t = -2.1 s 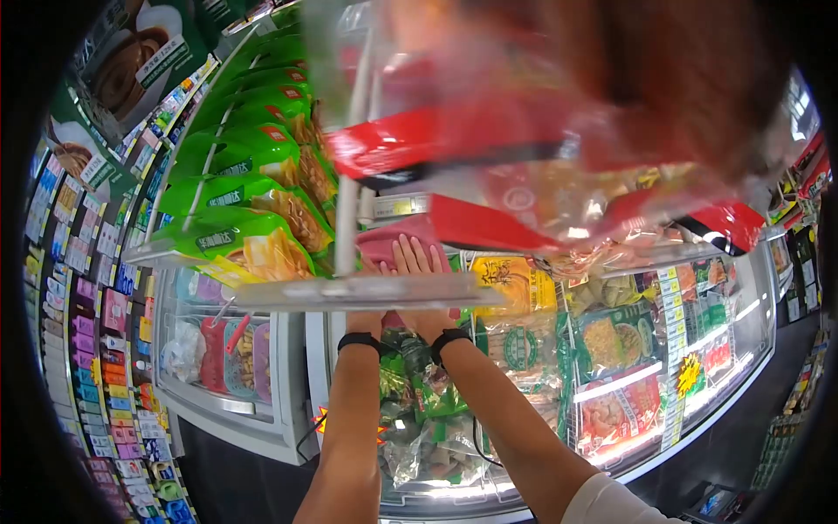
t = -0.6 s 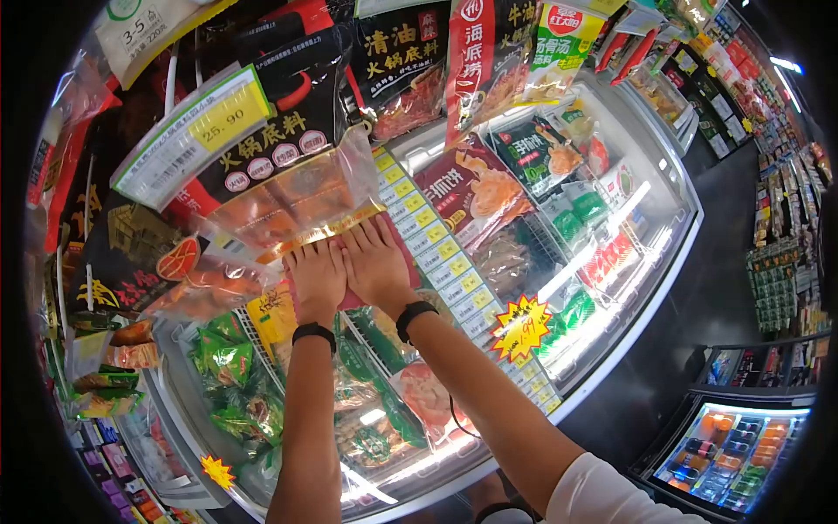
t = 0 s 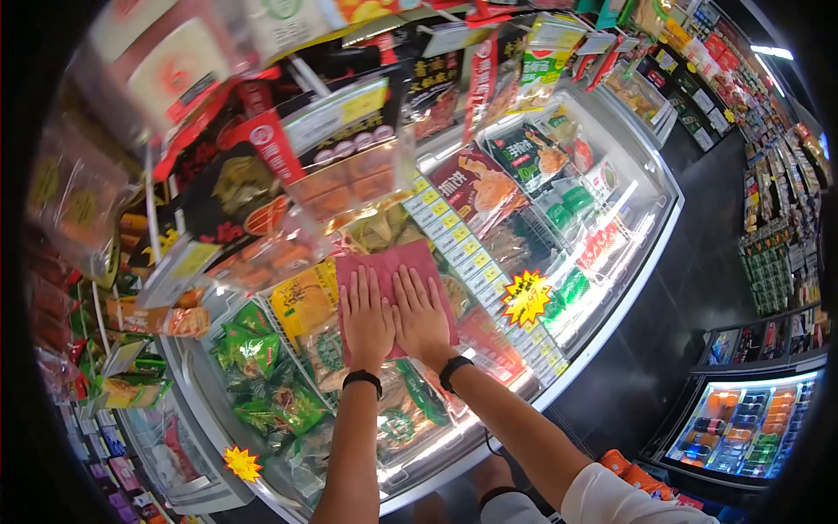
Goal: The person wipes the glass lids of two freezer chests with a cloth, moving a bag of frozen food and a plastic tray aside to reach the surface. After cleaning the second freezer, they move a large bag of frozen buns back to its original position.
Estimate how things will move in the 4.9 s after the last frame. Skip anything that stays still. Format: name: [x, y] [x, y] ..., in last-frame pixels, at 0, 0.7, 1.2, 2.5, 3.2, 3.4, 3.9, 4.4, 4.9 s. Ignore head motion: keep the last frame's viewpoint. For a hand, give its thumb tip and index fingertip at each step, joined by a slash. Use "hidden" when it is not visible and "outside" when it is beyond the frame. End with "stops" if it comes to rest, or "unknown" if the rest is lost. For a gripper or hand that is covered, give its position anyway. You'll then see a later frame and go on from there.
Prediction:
pink cleaning cloth: [395, 301] [260, 374] [247, 396] [417, 325] [408, 389] [360, 413] [305, 442] [307, 455] [378, 448]
left hand: [386, 302]/[369, 270] [257, 376]/[235, 353] [246, 395]/[221, 378] [402, 325]/[378, 299] [401, 385]/[388, 357] [354, 410]/[336, 384] [302, 444]/[278, 426] [301, 465]/[276, 453] [363, 460]/[334, 460]
right hand: [394, 306]/[398, 273] [258, 380]/[251, 350] [247, 401]/[236, 374] [422, 335]/[420, 304] [408, 392]/[421, 362] [361, 417]/[367, 388] unknown

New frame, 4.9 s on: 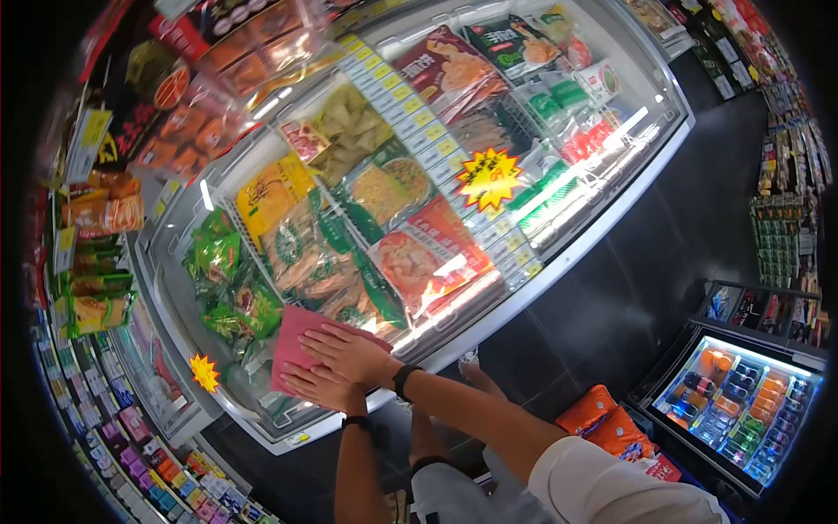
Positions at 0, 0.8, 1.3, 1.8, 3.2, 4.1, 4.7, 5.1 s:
pink cleaning cloth: [325, 351] [424, 240] [391, 209] [360, 192] [330, 130] [420, 265] [356, 168] [332, 130]
left hand: [310, 364]/[282, 365] [407, 252]/[370, 238] [377, 225]/[343, 209] [354, 197]/[321, 183] [310, 143]/[287, 129] [416, 279]/[390, 248] [348, 179]/[324, 155] [320, 143]/[301, 131]
right hand: [319, 369]/[301, 344] [423, 255]/[411, 218] [387, 225]/[380, 188] unknown

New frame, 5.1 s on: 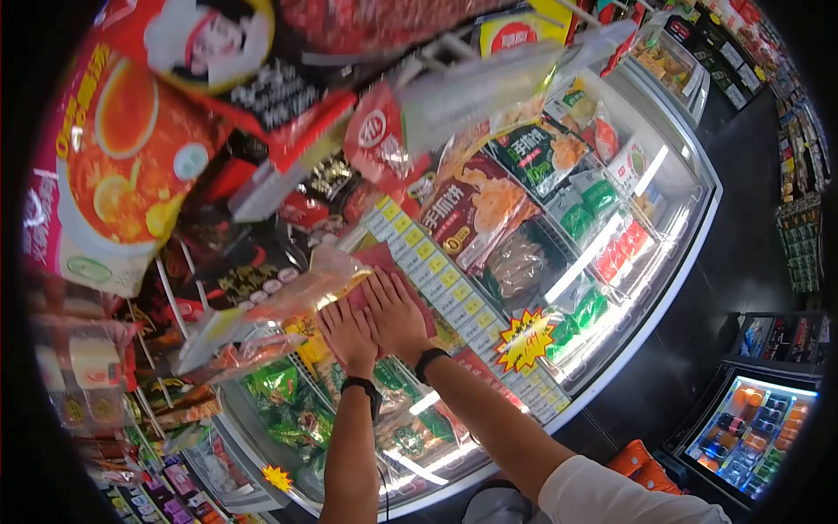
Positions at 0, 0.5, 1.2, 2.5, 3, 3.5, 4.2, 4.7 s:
pink cleaning cloth: [373, 299] [394, 360] [487, 427] [621, 230] [615, 219] [606, 215] [529, 158] [469, 172]
left hand: [364, 309]/[342, 293] [389, 362]/[364, 341] [480, 426]/[454, 436] [617, 233]/[599, 213] [603, 218]/[577, 201] [610, 226]/[587, 207] [516, 159]/[496, 138] [446, 180]/[421, 174]
right hand: [366, 309]/[367, 274] [400, 373]/[390, 347] [483, 436]/[467, 427] [624, 232]/[619, 205] [617, 214]/[613, 184] [615, 220]/[608, 191] [526, 154]/[524, 128] [456, 170]/[451, 149]

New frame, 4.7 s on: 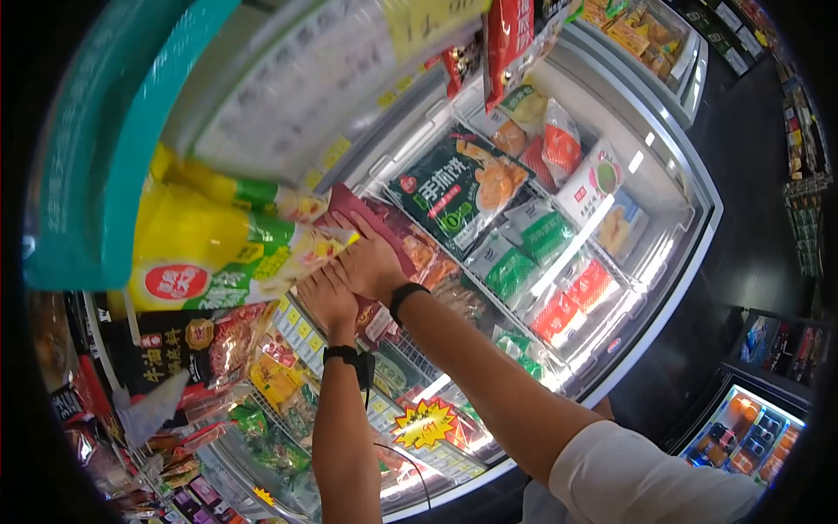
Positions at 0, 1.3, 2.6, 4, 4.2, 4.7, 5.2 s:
pink cleaning cloth: [356, 249] [456, 364] [487, 403] [660, 212] [663, 208] [651, 201] [620, 146]
left hand: [333, 263]/[310, 256] [453, 377]/[415, 377] [487, 416]/[454, 410] [654, 220]/[634, 196] [658, 211]/[642, 182] [642, 215]/[623, 189] [611, 153]/[590, 127]
right hand: [329, 262]/[329, 229] [457, 379]/[433, 353] [487, 424]/[469, 401] [663, 219]/[660, 188] [665, 212]/[665, 184] [652, 210]/[642, 179] [621, 149]/[616, 120]

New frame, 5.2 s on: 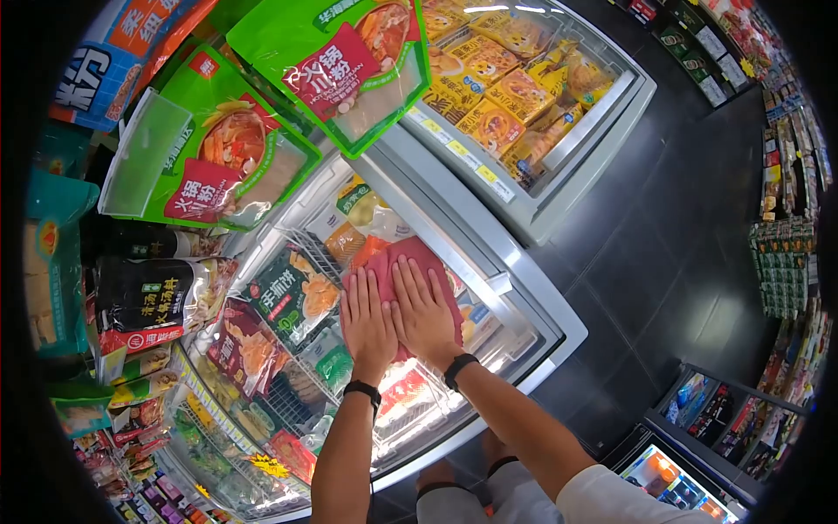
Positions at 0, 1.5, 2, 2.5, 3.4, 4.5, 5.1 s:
pink cleaning cloth: [399, 296] [323, 232] [261, 342] [287, 388] [465, 371] [467, 358] [367, 424]
left hand: [387, 302]/[369, 272] [303, 233]/[290, 206] [250, 350]/[231, 332] [275, 397]/[251, 385] [448, 371]/[442, 340] [477, 360]/[493, 331] [363, 424]/[352, 400]
right hand: [393, 303]/[399, 266] [303, 234]/[315, 199] [247, 354]/[240, 324] [275, 402]/[262, 377] [454, 377]/[481, 353] [476, 358]/[508, 342] [369, 423]/[390, 408]

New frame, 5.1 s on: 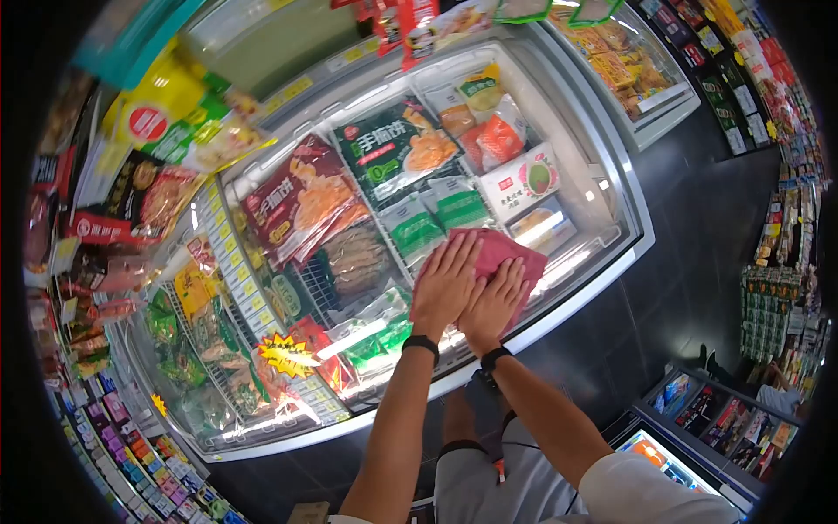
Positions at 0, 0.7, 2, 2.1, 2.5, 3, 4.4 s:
pink cleaning cloth: [481, 276] [371, 344] hidden hidden [740, 327] [748, 257] [754, 105]
left hand: [477, 275]/[477, 239] [360, 353]/[341, 335] unknown
right hand: [480, 278]/[512, 258] [366, 356]/[368, 328] unknown

